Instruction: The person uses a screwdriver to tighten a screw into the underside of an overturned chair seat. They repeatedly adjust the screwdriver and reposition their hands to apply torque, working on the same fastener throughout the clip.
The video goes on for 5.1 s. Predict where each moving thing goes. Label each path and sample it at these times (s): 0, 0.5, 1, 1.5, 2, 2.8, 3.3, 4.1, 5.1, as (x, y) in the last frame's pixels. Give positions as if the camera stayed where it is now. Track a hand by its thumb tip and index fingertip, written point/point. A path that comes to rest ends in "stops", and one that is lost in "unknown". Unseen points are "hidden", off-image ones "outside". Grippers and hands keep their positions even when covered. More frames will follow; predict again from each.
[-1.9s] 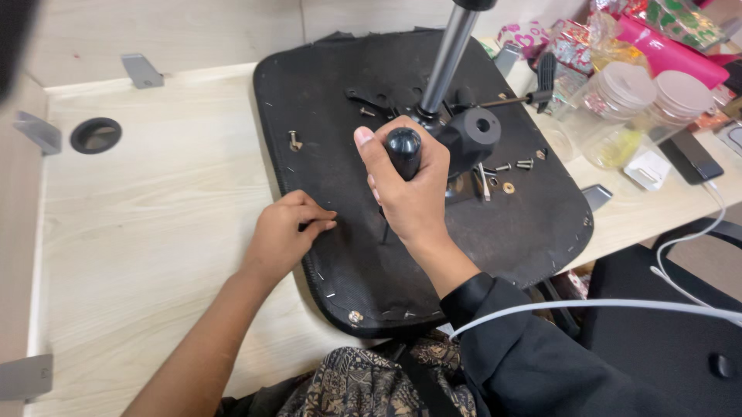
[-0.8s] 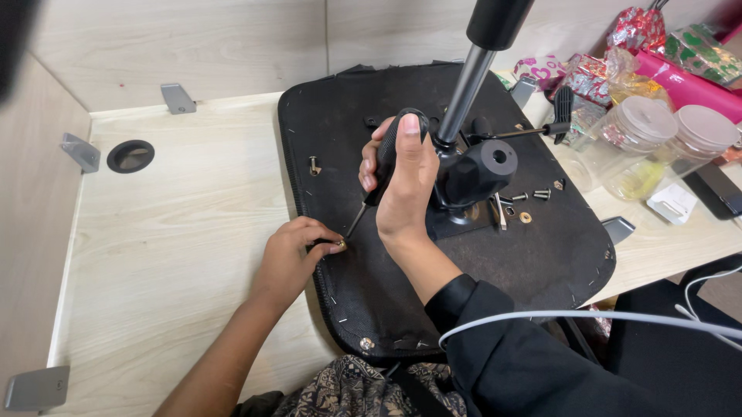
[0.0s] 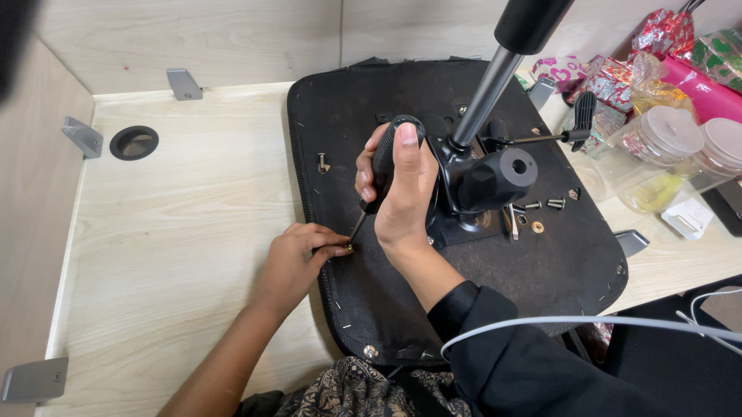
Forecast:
black-handled screwdriver: (379, 181) (366, 186) (342, 180) (358, 171) (358, 183) (367, 193) (366, 188) (349, 185) (336, 172)
screw with brass washer: (348, 247) (348, 248) (348, 251) (339, 256) (334, 265) (331, 258) (329, 259) (328, 259) (325, 265)
left hand: (337, 250)/(346, 242) (337, 251)/(346, 243) (348, 255)/(340, 243) (355, 237)/(342, 185) (384, 225)/(366, 145) (385, 226)/(372, 175) (367, 211)/(365, 170) (372, 214)/(353, 155) (351, 181)/(342, 143)
right hand: (412, 129)/(374, 149) (392, 140)/(357, 161) (350, 147)/(334, 155) (340, 181)/(347, 161) (339, 198)/(360, 162) (359, 229)/(373, 227) (348, 225)/(351, 194) (350, 216)/(351, 194) (325, 210)/(338, 148)

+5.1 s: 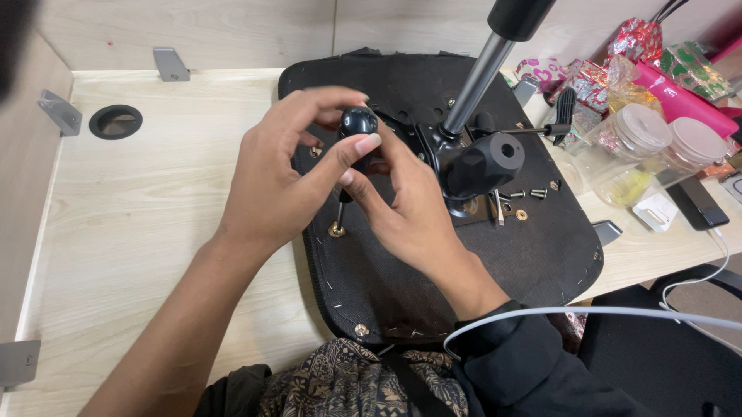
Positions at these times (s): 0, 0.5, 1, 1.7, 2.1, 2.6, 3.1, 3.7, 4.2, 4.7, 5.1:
black-handled screwdriver: (354, 134) (352, 137) (357, 136) (350, 138) (358, 140) (366, 143) (360, 148) (353, 142) (354, 135) (351, 131) (352, 142)
left hand: (371, 140)/(362, 105) (375, 148)/(366, 111) (387, 147)/(363, 100) (378, 151)/(361, 119) (378, 153)/(357, 106) (389, 162)/(370, 103) (387, 165)/(359, 128) (379, 161)/(356, 119) (371, 149)/(352, 111) (363, 142)/(346, 117) (382, 157)/(356, 117)
right hand: (339, 174)/(353, 114) (341, 181)/(356, 141) (347, 163)/(368, 88) (349, 168)/(367, 130) (355, 175)/(360, 116) (353, 189)/(369, 105) (355, 188)/(362, 115) (351, 181)/(368, 104) (361, 170)/(356, 101) (358, 168)/(362, 104) (352, 174)/(363, 126)

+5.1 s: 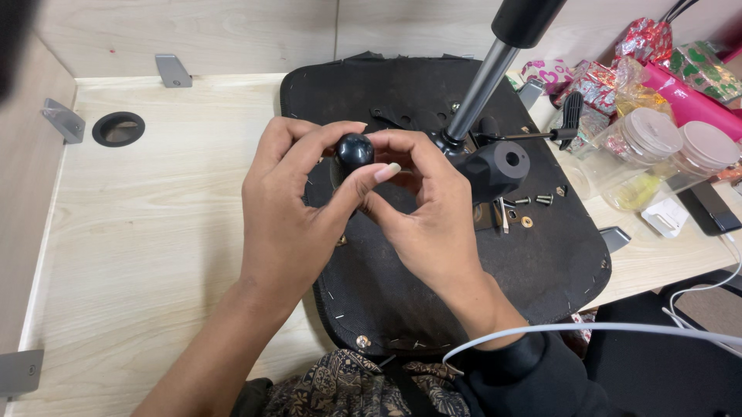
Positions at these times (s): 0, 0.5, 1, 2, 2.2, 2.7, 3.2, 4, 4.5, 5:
black-handled screwdriver: (354, 155) (354, 143) (358, 153) (351, 152) (353, 146) (355, 149) (357, 146) (346, 141) (353, 147) (357, 148)
left hand: (384, 171)/(357, 130) (366, 157)/(352, 119) (384, 172)/(356, 119) (375, 162)/(358, 133) (369, 160)/(355, 123) (382, 163)/(356, 138) (380, 163)/(348, 129) (368, 151)/(345, 119) (377, 158)/(354, 114) (379, 168)/(354, 129)
right hand: (353, 187)/(365, 139) (360, 183)/(365, 116) (353, 197)/(372, 114) (349, 200)/(361, 132) (359, 182)/(362, 125) (353, 185)/(366, 143) (355, 187)/(367, 131) (356, 181)/(363, 129) (354, 191)/(360, 124) (349, 195)/(365, 133)

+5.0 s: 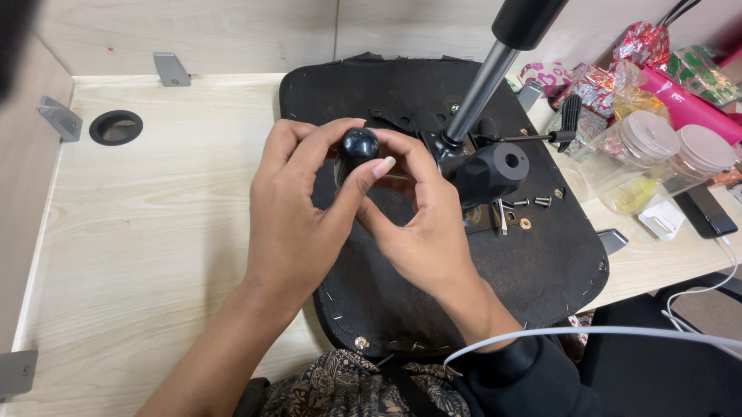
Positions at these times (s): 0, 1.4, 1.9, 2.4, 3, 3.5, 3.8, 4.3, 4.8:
black-handled screwdriver: (358, 149) (353, 152) (352, 146) (356, 155) (348, 161) (344, 149) (351, 153) (356, 152) (349, 155)
left hand: (380, 170)/(355, 131) (376, 162)/(354, 119) (374, 157)/(353, 118) (377, 166)/(351, 113) (388, 170)/(361, 128) (359, 157)/(347, 129) (380, 171)/(352, 122) (375, 171)/(328, 104) (380, 168)/(349, 133)
right hand: (350, 197)/(366, 134) (350, 205)/(358, 134) (351, 192)/(362, 136) (352, 203)/(363, 127) (339, 202)/(359, 136) (349, 197)/(366, 121) (346, 196)/(368, 132) (339, 208)/(368, 117) (345, 197)/(355, 139)

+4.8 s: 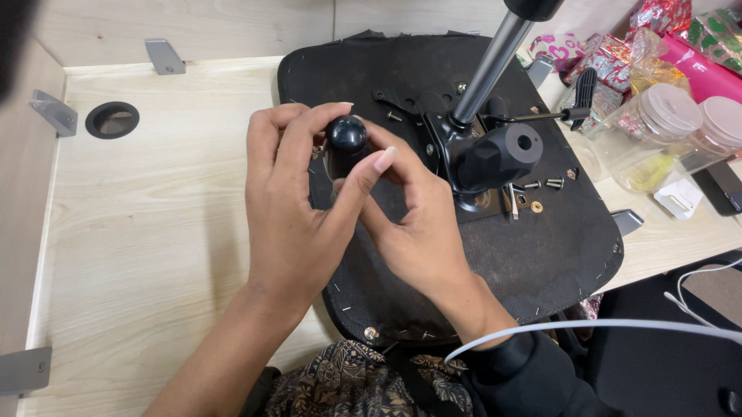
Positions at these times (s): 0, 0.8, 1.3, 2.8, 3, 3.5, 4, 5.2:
left hand: (379, 156)/(344, 119) (370, 155)/(349, 122) (385, 164)/(356, 117) (367, 158)/(343, 128) (356, 151)/(344, 115) (367, 154)/(328, 106) (377, 158)/(345, 107) (388, 162)/(352, 114)
right hand: (343, 187)/(352, 125) (352, 190)/(366, 108) (341, 193)/(362, 137) (347, 190)/(358, 125) (348, 180)/(354, 125) (348, 192)/(361, 119) (340, 189)/(355, 134) (340, 184)/(364, 127)

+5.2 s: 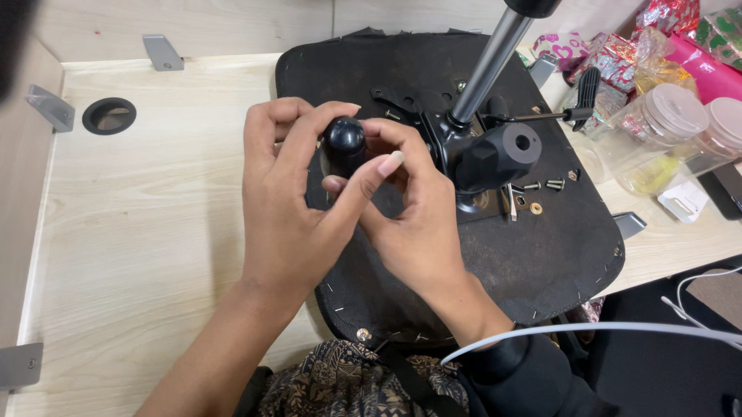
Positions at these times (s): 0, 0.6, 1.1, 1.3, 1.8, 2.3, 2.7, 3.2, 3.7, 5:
black-handled screwdriver: (344, 145) (349, 131) (344, 135) (352, 134) (343, 139) (354, 143) (346, 151) (348, 152) (347, 144) (324, 143)
left hand: (385, 163)/(349, 113) (360, 146)/(346, 108) (363, 151)/(344, 114) (357, 153)/(350, 110) (357, 155)/(337, 126) (373, 159)/(327, 111) (386, 165)/(349, 108) (380, 167)/(355, 118) (373, 152)/(342, 122) (378, 91)/(371, 116)
right hand: (338, 185)/(361, 127) (358, 170)/(359, 114) (342, 196)/(361, 126) (356, 175)/(362, 122) (340, 186)/(359, 105) (331, 181)/(361, 126) (336, 192)/(359, 139) (333, 194)/(347, 132) (332, 203)/(349, 129) (341, 209)/(338, 166)

